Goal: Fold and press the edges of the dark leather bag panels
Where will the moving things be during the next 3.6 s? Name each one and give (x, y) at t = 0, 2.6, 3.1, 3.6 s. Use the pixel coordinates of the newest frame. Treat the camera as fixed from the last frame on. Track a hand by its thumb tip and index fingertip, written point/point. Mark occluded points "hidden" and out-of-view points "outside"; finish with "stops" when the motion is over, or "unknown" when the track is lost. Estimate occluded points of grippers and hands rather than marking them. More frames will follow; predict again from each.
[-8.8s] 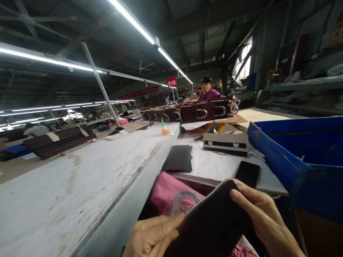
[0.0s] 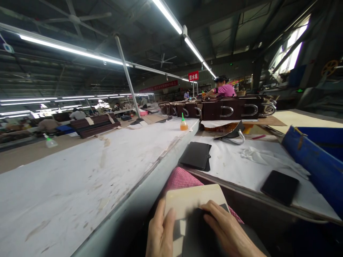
beige-backed bag panel with black strips and handle: (193, 211) (205, 230) stops
left hand: (174, 205)/(172, 195) (195, 219)/(199, 203) unknown
right hand: (207, 214)/(200, 210) (217, 230)/(203, 208) (218, 232)/(203, 209) (210, 229)/(196, 208)

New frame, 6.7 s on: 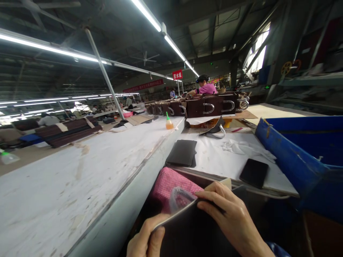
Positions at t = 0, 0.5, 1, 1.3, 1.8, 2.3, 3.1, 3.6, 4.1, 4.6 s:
beige-backed bag panel with black strips and handle: (196, 225) (196, 227) (189, 225) (205, 218) (201, 227) (201, 229) (190, 222) (199, 210) (204, 215) (208, 218)
dark lining sheet: (196, 232) (194, 234) (186, 231) (200, 230) (203, 231) (203, 232) (190, 227) (201, 216) (207, 219) (209, 222)
right hand: (200, 198)/(194, 195) (200, 198)/(194, 200) (191, 198)/(188, 205) (187, 205)/(182, 206) (203, 192)/(199, 194) (203, 195)/(201, 202) (206, 204)/(197, 206) (218, 183)/(219, 192) (216, 182)/(220, 196) (217, 187)/(222, 203)

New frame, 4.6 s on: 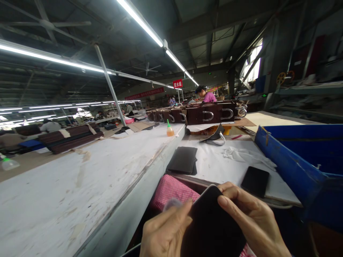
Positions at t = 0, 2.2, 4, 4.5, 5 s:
beige-backed bag panel with black strips and handle: (209, 225) (170, 224) (210, 227) (291, 136) hidden
dark lining sheet: (210, 228) (170, 226) hidden hidden hidden
left hand: (185, 218)/(196, 199) (129, 181)/(160, 205) unknown
right hand: (217, 194)/(222, 211) (187, 203)/(188, 205) (213, 244)/(221, 226) outside/(331, 139) (222, 163)/(223, 163)

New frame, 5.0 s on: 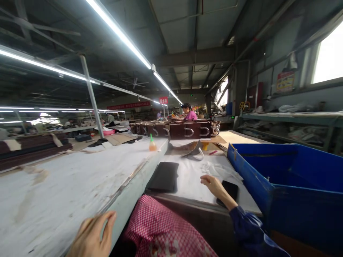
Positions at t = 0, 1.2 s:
left hand: (116, 216)/(116, 213) (162, 209)/(158, 210)
right hand: (201, 178)/(202, 179) (178, 191)/(178, 186)

